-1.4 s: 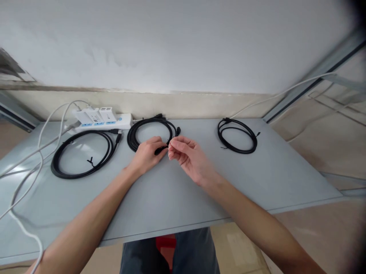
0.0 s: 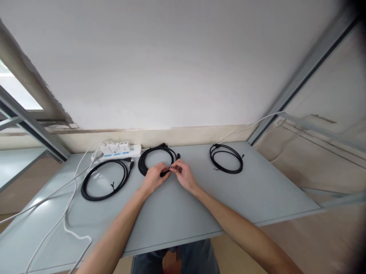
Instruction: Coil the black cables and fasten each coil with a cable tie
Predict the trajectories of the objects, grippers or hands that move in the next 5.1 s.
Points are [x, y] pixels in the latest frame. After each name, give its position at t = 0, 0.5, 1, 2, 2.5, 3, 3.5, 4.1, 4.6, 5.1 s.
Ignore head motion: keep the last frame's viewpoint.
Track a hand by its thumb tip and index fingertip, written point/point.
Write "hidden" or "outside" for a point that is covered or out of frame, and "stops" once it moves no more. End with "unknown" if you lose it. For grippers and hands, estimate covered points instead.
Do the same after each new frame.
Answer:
right hand: [171, 168]/[171, 170] [170, 168]/[172, 170] [173, 165]/[174, 167] [170, 174]/[170, 174] [171, 177]/[172, 178] [173, 165]/[174, 164] [170, 166]/[169, 162] [172, 165]/[170, 166] [171, 167]/[172, 173] [173, 169]/[170, 173]

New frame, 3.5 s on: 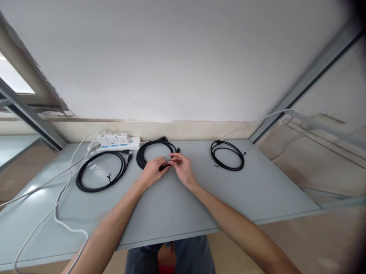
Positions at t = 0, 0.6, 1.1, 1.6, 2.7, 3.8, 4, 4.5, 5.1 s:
right hand: [170, 161]/[169, 156] [171, 160]/[169, 160] [170, 161]/[171, 167] [172, 164]/[169, 167] [170, 161]/[171, 168] [169, 162]/[172, 172] [169, 163]/[172, 171] [169, 167]/[174, 174] [170, 165]/[173, 170]

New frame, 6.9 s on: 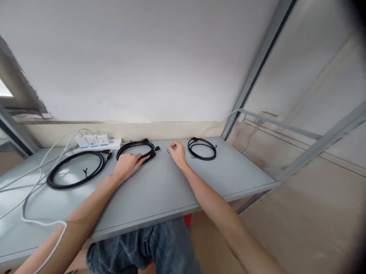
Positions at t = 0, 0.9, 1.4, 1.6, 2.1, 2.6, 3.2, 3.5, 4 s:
thick black coiled cable: [136, 151] [136, 149] [137, 148] [139, 152] [161, 163] [167, 168] [155, 167] [150, 166] [140, 169]
thin black coiled cable: [202, 148] [192, 148] [166, 147] [167, 147] stops
black twist tie: [168, 150] hidden hidden hidden hidden [191, 154] stops
left hand: [147, 158]/[138, 163] [141, 155]/[134, 161] [144, 156]/[136, 163] [147, 159]/[139, 165] [163, 177]/[155, 181] [157, 171]/[148, 179] [145, 149]/[139, 161] [138, 145]/[134, 157] [132, 143]/[124, 156]
right hand: [171, 147]/[172, 150] [178, 148]/[179, 150] [155, 157]/[158, 158] [157, 153]/[158, 153] [193, 150]/[195, 152] [195, 143]/[194, 148] [161, 155]/[162, 154] [163, 155]/[167, 154] [162, 149]/[164, 154]

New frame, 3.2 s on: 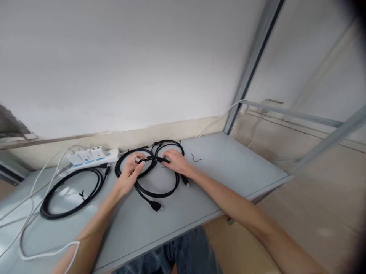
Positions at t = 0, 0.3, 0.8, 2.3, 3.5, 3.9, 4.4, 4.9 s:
thick black coiled cable: [157, 177] [152, 179] [141, 186] [147, 169] [145, 164] [141, 165] [137, 163] [139, 166]
left hand: [143, 162]/[139, 175] [135, 158]/[133, 173] [127, 158]/[120, 175] [141, 162]/[143, 157] [146, 169]/[146, 170] [147, 169]/[148, 170] [142, 167]/[144, 167] [142, 168]/[144, 169]
right hand: [162, 162]/[163, 160] [164, 163]/[169, 161] [162, 159]/[166, 162] [163, 154]/[165, 162] [159, 162]/[165, 166] [160, 158]/[165, 164] [154, 155]/[155, 165] [156, 160]/[157, 169]

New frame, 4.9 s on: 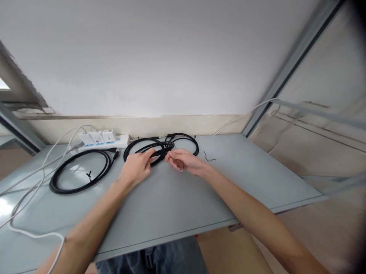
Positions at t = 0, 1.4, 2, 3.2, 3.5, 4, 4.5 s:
left hand: [151, 158]/[152, 159] [160, 158]/[160, 157] [160, 157]/[161, 154] [162, 160]/[164, 152] [162, 160]/[163, 154] [163, 160]/[162, 158] [160, 160]/[160, 158]
right hand: [167, 152]/[167, 162] [166, 155]/[165, 163] [169, 149]/[167, 159] [168, 157]/[167, 161] [168, 158]/[166, 160] [170, 158]/[169, 161] [183, 151]/[180, 152]

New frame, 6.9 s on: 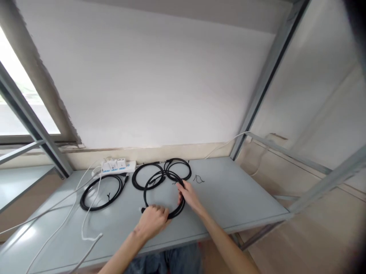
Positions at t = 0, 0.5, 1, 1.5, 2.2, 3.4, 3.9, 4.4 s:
thick black coiled cable: [164, 195] [172, 211] [163, 214] stops
thin black coiled cable: [178, 170] [178, 170] [178, 170] [171, 159] [153, 172] stops
left hand: [168, 217]/[164, 216] [170, 237]/[167, 233] [169, 255]/[161, 232] [165, 203]/[168, 196] [157, 180]/[159, 179] [156, 179]/[160, 173] [156, 178]/[161, 169] [154, 178]/[158, 171]
right hand: [176, 182]/[179, 188] [189, 205]/[184, 196] [178, 182]/[178, 177] [178, 166]/[173, 163] [163, 173]/[164, 173] [161, 175]/[160, 181] stops

